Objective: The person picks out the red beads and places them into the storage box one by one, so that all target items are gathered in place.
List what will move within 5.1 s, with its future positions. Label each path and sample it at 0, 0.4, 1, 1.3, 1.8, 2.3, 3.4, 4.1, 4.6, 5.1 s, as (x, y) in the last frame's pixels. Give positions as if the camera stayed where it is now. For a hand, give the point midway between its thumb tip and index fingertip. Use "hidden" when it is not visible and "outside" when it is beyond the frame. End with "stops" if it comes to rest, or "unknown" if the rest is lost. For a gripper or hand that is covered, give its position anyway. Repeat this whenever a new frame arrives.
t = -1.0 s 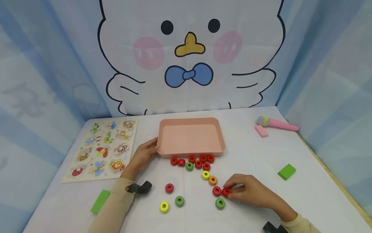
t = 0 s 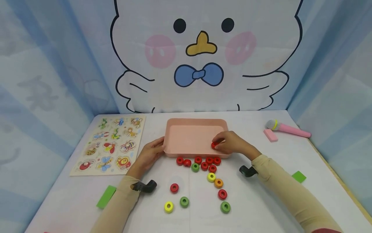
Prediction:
red bead: (222, 194) (222, 194) (222, 194) (222, 195) (222, 194) (218, 141) (212, 136) stops
red bead: (212, 169) (212, 169) (212, 169) (212, 169) (212, 169) (212, 169) (212, 169) (212, 168) (214, 166) (209, 130)
right hand: (215, 145) (217, 143) (225, 191) (221, 194) (221, 193) (219, 144) (218, 140) (213, 169) (214, 166) (211, 130)

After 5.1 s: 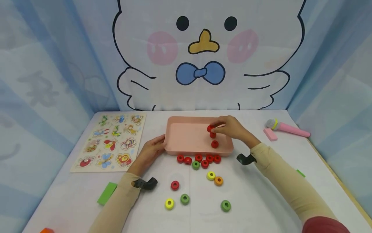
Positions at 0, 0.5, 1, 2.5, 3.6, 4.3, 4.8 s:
red bead: (188, 161) (188, 161) (188, 161) (188, 161) (187, 162) (186, 164) (196, 143)
right hand: (212, 128) (205, 125) (204, 127) (188, 165) (186, 162) (186, 164) (196, 142)

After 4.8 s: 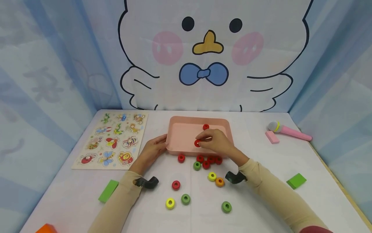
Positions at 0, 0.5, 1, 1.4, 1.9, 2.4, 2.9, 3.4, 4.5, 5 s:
red bead: (219, 160) (219, 160) (219, 160) (219, 160) (219, 160) (217, 160) (213, 141) (203, 136) stops
right hand: (198, 142) (200, 141) (201, 142) (213, 143) (223, 163) (217, 161) (213, 141) (204, 136) (212, 161) (207, 163)

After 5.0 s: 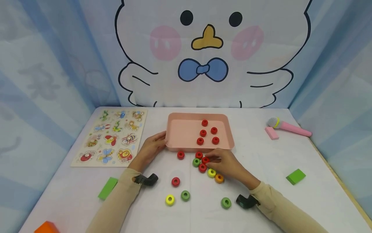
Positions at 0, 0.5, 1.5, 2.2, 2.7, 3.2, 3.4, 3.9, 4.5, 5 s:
red bead: (205, 161) (198, 130) (191, 126) stops
red bead: (202, 168) (202, 168) (202, 168) (202, 168) (201, 168) (199, 148) (195, 138) (189, 136) stops
right hand: (206, 160) (199, 131) (192, 124) (203, 160) (202, 167) (201, 148) (196, 139) (189, 135) (194, 133) (203, 154)

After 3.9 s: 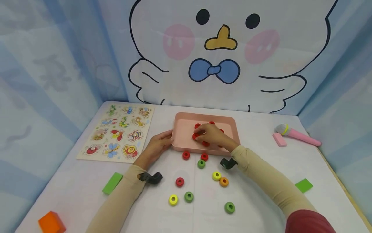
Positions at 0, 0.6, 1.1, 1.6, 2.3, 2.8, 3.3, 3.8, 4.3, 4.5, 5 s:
red bead: (205, 157) (205, 157) (205, 157) (206, 159) (206, 158) (198, 125) (187, 121) stops
right hand: (196, 136) (201, 134) (209, 156) (206, 160) (205, 158) (198, 126) (188, 121) (188, 123) (187, 130) (185, 153) (182, 180)

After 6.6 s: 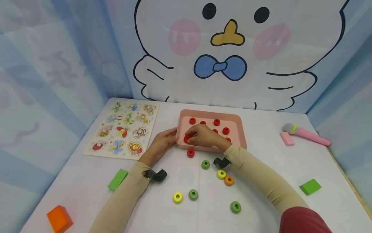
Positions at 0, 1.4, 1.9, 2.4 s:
right hand: (187, 138) (190, 157) (187, 157) (191, 154)

